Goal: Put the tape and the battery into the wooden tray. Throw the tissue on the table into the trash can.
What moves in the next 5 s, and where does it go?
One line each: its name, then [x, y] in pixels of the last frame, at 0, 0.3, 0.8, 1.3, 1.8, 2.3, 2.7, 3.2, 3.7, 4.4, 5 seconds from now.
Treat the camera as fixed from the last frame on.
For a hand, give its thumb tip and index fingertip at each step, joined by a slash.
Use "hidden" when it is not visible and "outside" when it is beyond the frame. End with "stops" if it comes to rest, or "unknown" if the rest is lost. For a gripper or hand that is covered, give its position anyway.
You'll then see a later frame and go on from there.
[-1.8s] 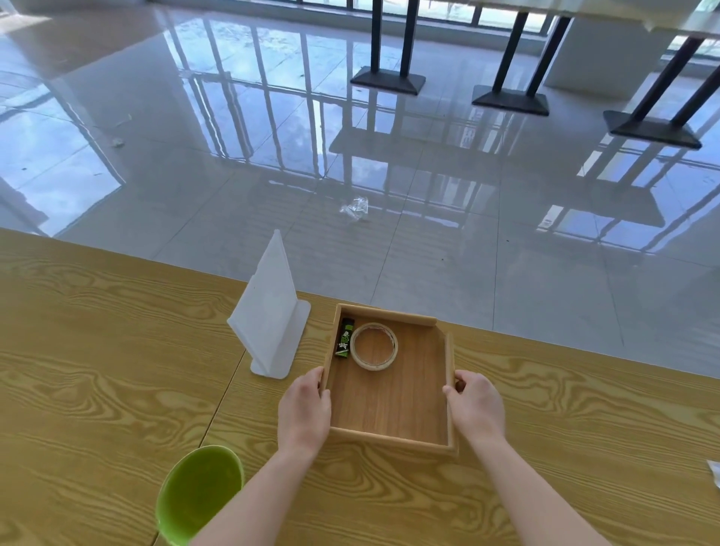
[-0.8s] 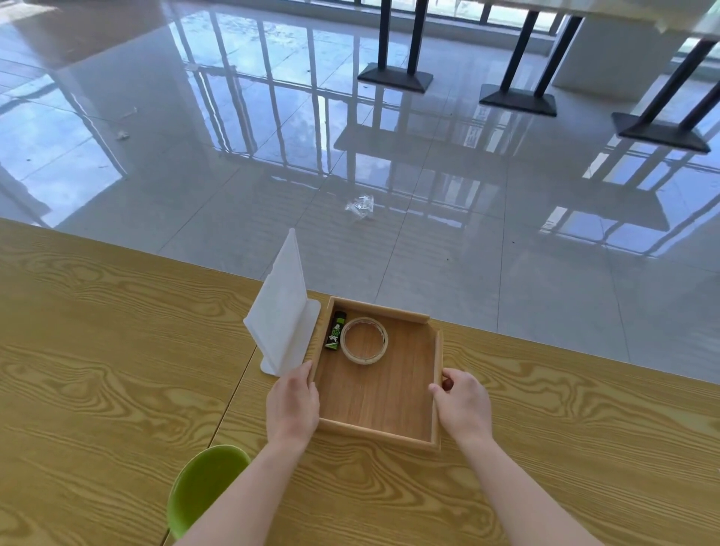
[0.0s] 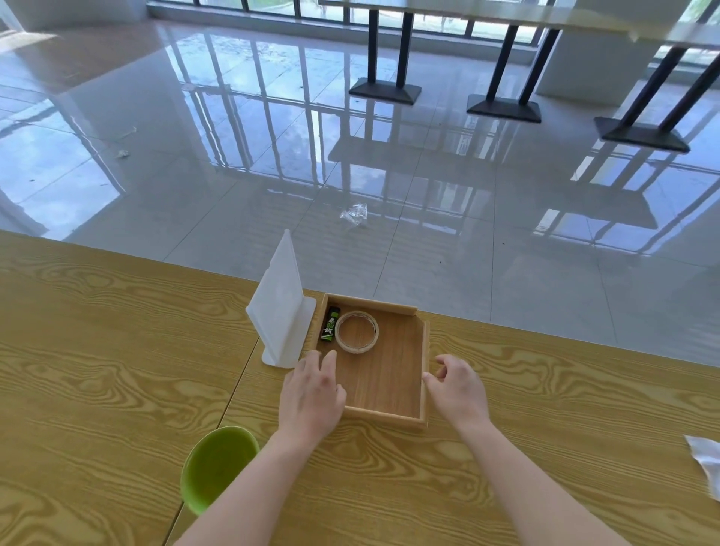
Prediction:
left hand: [338, 382]/[330, 349] [357, 404]/[347, 366] [428, 465]/[413, 411] outside outside outside outside outside outside outside outside
right hand: [425, 371]/[437, 355] [440, 398]/[450, 376] [504, 460]/[512, 428] outside outside outside outside outside outside outside outside

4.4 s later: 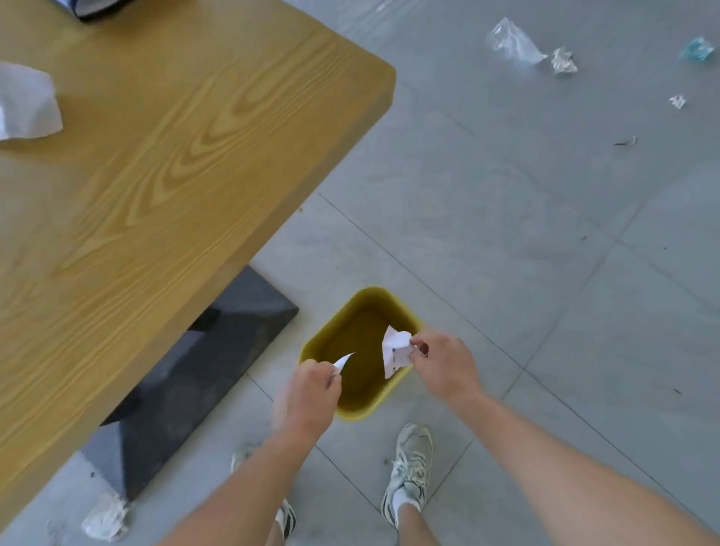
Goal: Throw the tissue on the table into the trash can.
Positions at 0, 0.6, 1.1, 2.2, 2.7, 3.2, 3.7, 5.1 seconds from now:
crumpled white tissue: outside outside outside outside outside outside outside [82, 114]
square white tissue: [27, 101] [27, 101] [27, 101] [27, 101] [27, 101] [27, 101] [24, 126] [149, 95]
long white tissue: [341, 362] [360, 355] hidden hidden hidden hidden hidden hidden
stained crumpled white tissue: [396, 350] [378, 351] [368, 338] stops
left hand: [332, 370]/[328, 397] [355, 354]/[356, 355] [350, 361]/[349, 359] [309, 384]/[288, 311] outside outside outside outside
right hand: [415, 351]/[411, 346] [396, 346]/[393, 337] [396, 344]/[394, 340] [404, 333]/[403, 274] [135, 202]/[155, 125] outside outside [129, 35]/[100, 16]

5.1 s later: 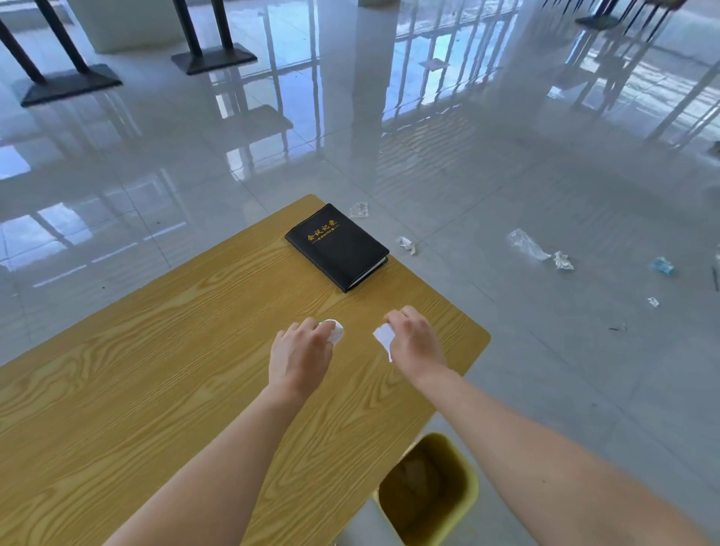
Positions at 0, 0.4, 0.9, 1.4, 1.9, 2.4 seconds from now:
crumpled white tissue: [334, 331] [384, 345] [465, 423] [466, 484] [419, 514] [417, 501]
square white tissue: [385, 339] [436, 356] [520, 427] [509, 474] [469, 501] [447, 483]
left hand: [325, 341]/[330, 325] [378, 362]/[389, 345] [486, 457]/[490, 432] [489, 499]/[485, 478] [427, 513]/[427, 513] [420, 497]/[423, 490]
right hand: [407, 335]/[389, 319] [467, 361]/[447, 340] [561, 441]/[539, 414] [544, 482]/[520, 455] [488, 502]/[474, 484] [466, 481]/[452, 470]

